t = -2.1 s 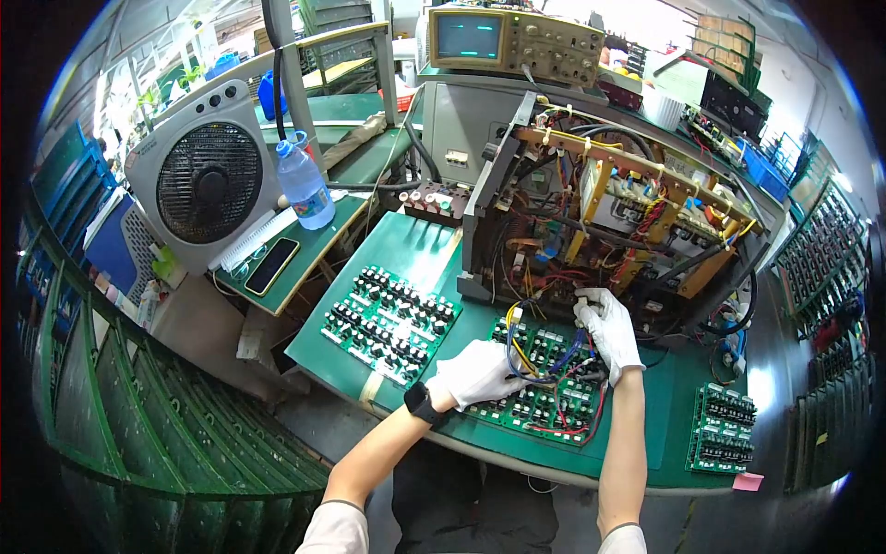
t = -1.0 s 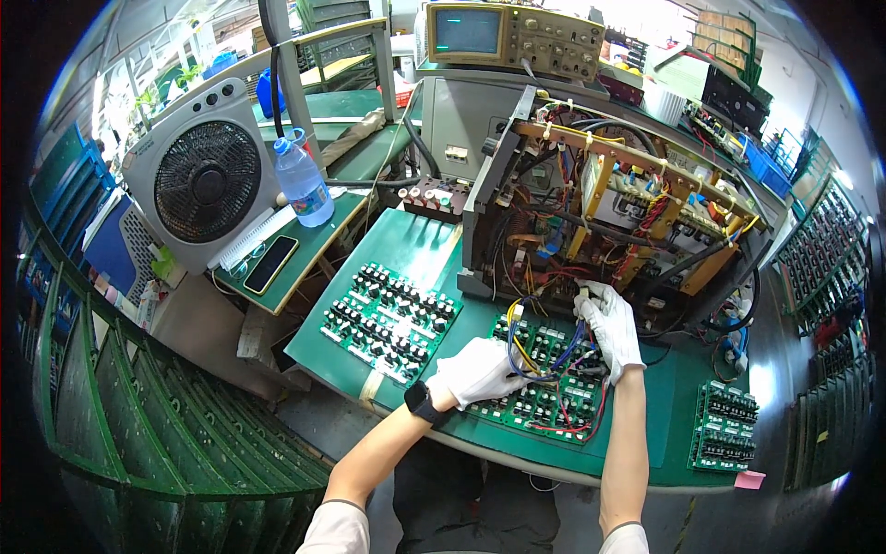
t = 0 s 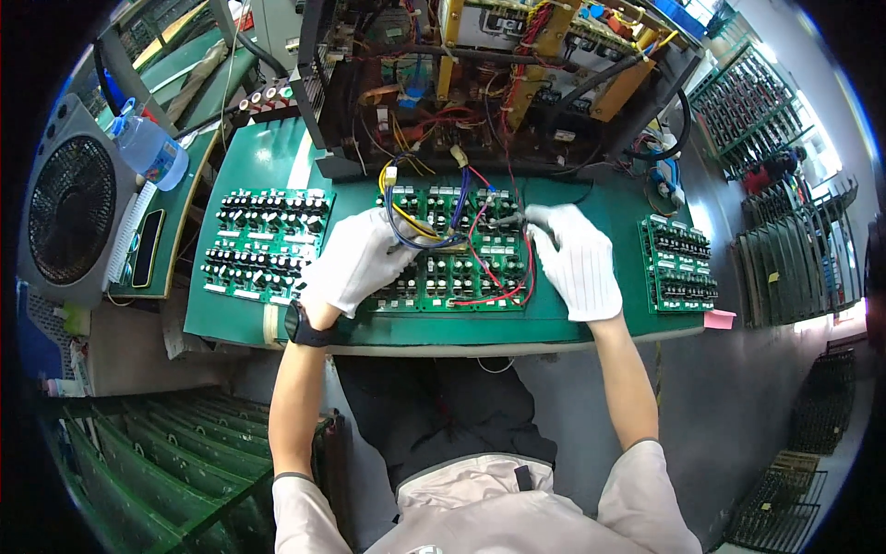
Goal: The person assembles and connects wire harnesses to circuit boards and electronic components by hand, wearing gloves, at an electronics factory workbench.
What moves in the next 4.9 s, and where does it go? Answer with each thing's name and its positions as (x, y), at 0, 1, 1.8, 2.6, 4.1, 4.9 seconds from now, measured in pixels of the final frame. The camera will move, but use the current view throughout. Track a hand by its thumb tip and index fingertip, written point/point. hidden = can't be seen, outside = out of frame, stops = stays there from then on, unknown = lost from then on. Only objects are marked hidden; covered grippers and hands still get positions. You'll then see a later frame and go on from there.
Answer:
red test lead with connector: (501, 292) (488, 251) (488, 271) (484, 298) (476, 300) (472, 308)
left hand: (420, 242)/(422, 227) (456, 250)/(445, 233) (454, 248)/(442, 233) (429, 251)/(437, 242) stops
right hand: (531, 235)/(529, 218) (484, 252)/(483, 236) (469, 253)/(476, 240) (474, 250)/(476, 247) stops

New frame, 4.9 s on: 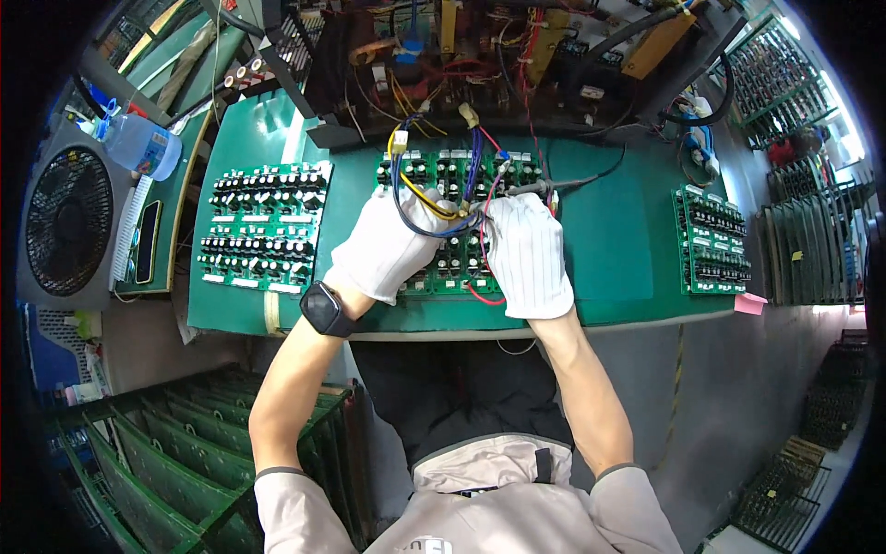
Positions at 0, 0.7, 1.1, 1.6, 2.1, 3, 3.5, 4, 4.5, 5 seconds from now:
yellow and blue wire harness: (440, 211) (448, 199) (415, 174) (389, 182) (392, 181) (395, 187) (396, 188) (396, 195) (398, 192) (394, 185)
gray oscilloscope probe: (540, 187) (540, 187) (537, 190) (521, 184) (554, 182) stops
red test lead with connector: (489, 288) (514, 285) stops
left hand: (432, 224)/(446, 214) (443, 219)/(447, 204) (428, 214)/(410, 199) (402, 217)/(391, 199) (396, 216)/(391, 196) (393, 214)/(387, 202) (395, 218)/(382, 209) (387, 218)/(375, 210) (397, 217)/(391, 195) (392, 214)/(389, 195)
right hand: (491, 221)/(492, 217) (504, 229)/(504, 218) (548, 198)/(542, 169) (536, 189)/(534, 168) (425, 216)/(433, 189) (427, 203)/(429, 183) (426, 204)/(427, 183) (420, 210)/(427, 194) stops

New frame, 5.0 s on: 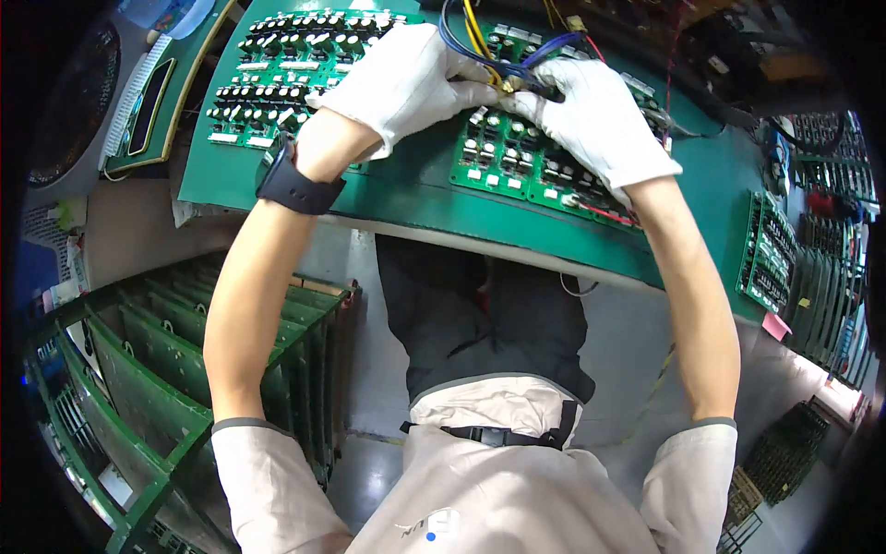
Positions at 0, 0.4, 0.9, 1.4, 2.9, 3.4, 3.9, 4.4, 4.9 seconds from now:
yellow and blue wire harness: (498, 64) (506, 62) (507, 75) (515, 73) (536, 68) (538, 70) (533, 67) (532, 84) (506, 80)
red test lead with connector: (609, 216) (609, 216) (609, 216) (599, 139) (608, 114) (608, 126) (600, 136) (608, 149) (612, 197)
left hand: (488, 96)/(486, 75) (507, 99)/(491, 77) (519, 105)/(495, 83) (502, 97)/(491, 83) (514, 97)/(503, 85) (511, 104)/(503, 89) (515, 95)/(498, 91) (517, 111)/(515, 102) (489, 102)/(500, 86)
right hand: (518, 102)/(535, 87) (539, 103)/(544, 87) (534, 103)/(548, 96) (589, 200)/(584, 166) (525, 177)/(535, 168) (527, 194)/(527, 180) (521, 191)/(523, 182) (528, 190)/(542, 197) (601, 27)/(614, 47)

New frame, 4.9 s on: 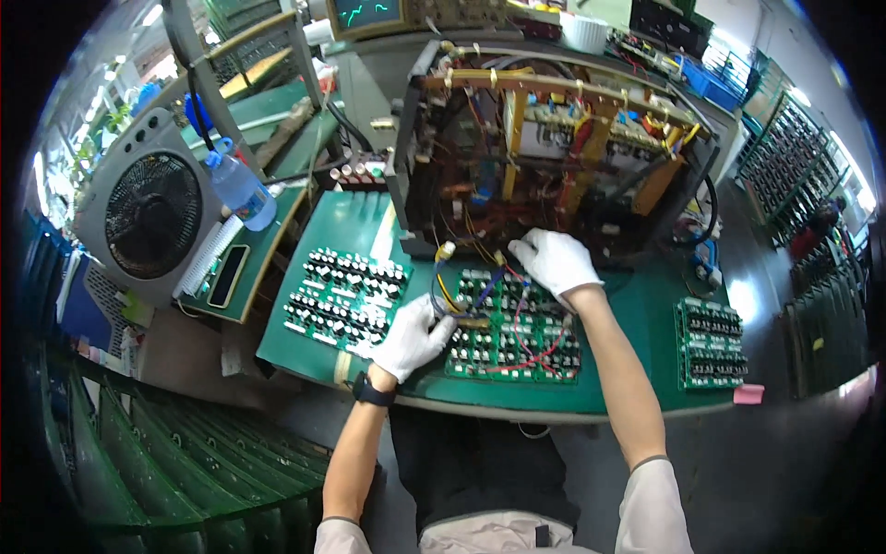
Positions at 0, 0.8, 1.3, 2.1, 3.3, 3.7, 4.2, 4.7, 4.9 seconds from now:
red test lead with connector: (532, 360) (532, 360) (532, 360) (532, 360) (534, 364) (522, 342) (530, 360) stops
small beige power plug: hidden (485, 242) (485, 243) (472, 258) (466, 244) (472, 237) (473, 242) (475, 241) (488, 233)
left hand: (454, 318)/(460, 306) (456, 321)/(459, 312) (463, 323)/(466, 308) (462, 324)/(466, 313) (480, 384)/(481, 356) (475, 362)/(474, 352) (477, 376)/(475, 356) (438, 338)/(442, 339) (434, 336)/(441, 337)
right hand: (515, 248)/(532, 255) (482, 256)/(479, 229) (475, 258)/(475, 231) (464, 267)/(455, 244) (459, 261)/(453, 235) (463, 254)/(459, 230) (465, 256)/(466, 235) (469, 253)/(464, 232) (479, 242)/(483, 227)

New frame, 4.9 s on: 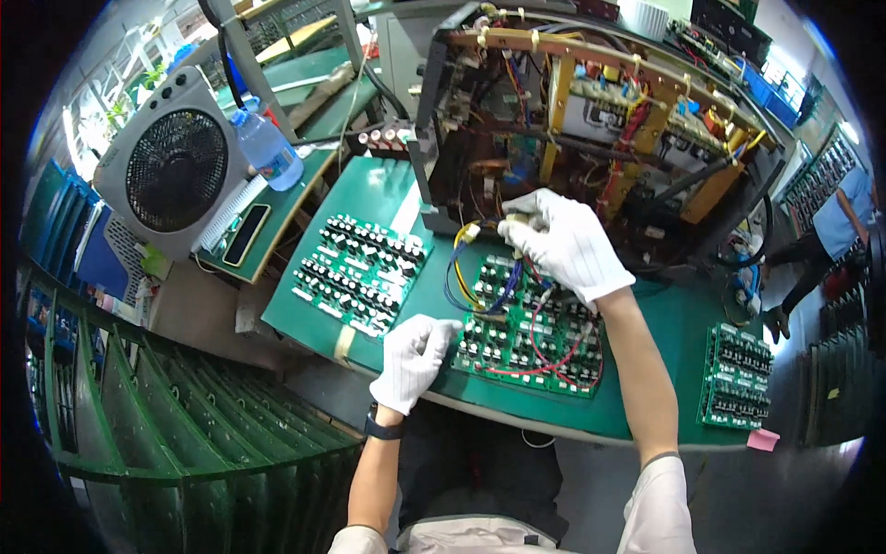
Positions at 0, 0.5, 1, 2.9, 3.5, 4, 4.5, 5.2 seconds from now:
yellow and blue wire harness: (480, 295) (484, 291) (490, 291) (490, 297) (499, 297) (485, 291) stops
gray oscilloscope probe: hidden (579, 300) (590, 301) (579, 300) (579, 300) (579, 300) (589, 295) (604, 302)
red test lead with connector: (545, 366) (545, 366) (545, 366) (545, 366) (548, 309) (509, 366) (564, 356) (570, 364)
left hand: (446, 323)/(455, 326) (472, 315)/(470, 288) (486, 309)/(488, 296) (479, 310)/(477, 297) (481, 316)/(474, 312) (461, 309)/(456, 305) (534, 364)/(526, 354) (565, 357)/(550, 318)
right hand: (507, 228)/(515, 212) (566, 244)/(577, 222) (555, 328)/(555, 319) (521, 317)/(525, 305) (487, 375)/(490, 371) (534, 361)/(529, 332) (618, 296)/(618, 284) (646, 301)/(650, 287)

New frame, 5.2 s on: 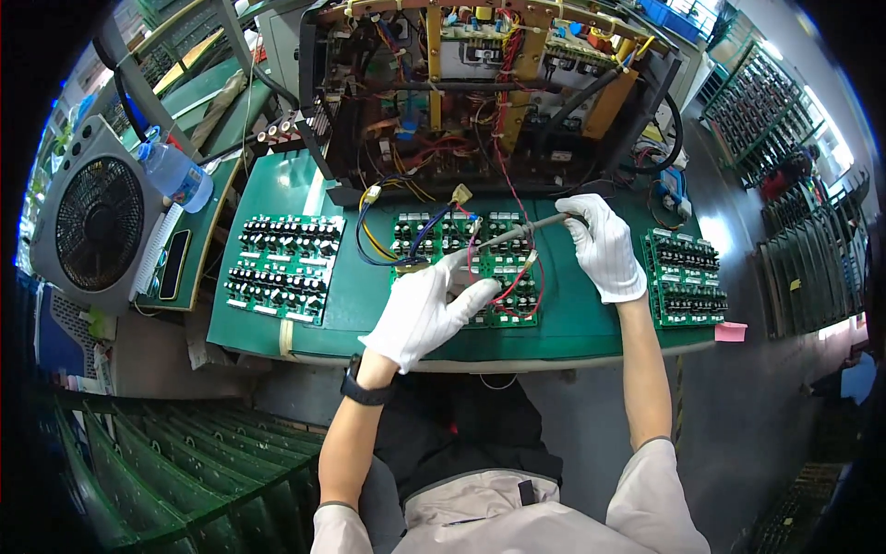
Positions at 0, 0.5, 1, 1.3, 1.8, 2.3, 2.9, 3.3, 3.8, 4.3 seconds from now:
yellow and blue wire harness: (397, 247) (397, 247) (397, 247) (397, 247) (397, 247) (396, 254) (395, 260) (405, 263) (406, 256) (395, 265)
gray oscilloscope probe: (523, 230) (532, 239) (527, 229) (511, 206) (504, 186) (506, 201) (500, 207) (505, 216) stops
red test lead with connector: (504, 295) (508, 299) (496, 305) (482, 308) (474, 288) (476, 308) stops
small beige power plug: hidden hidden hidden hidden hidden hidden hidden hidden (463, 178) (428, 167)
left hand: (496, 289)/(473, 257) (501, 306)/(494, 267) (484, 313)/(470, 281) (480, 322)/(461, 315) (495, 319)/(485, 299) (430, 212)/(436, 196) (438, 191)/(428, 191) (445, 198)/(441, 194) (460, 187)/(456, 179) (453, 176)/(443, 166)
right hand: (566, 220)/(566, 205) (572, 239)/(567, 223) (573, 236)/(570, 224) (560, 216)/(558, 205) (549, 200)/(545, 197) (558, 215)/(548, 208) (547, 218)/(540, 213) (546, 222)/(540, 219) stops

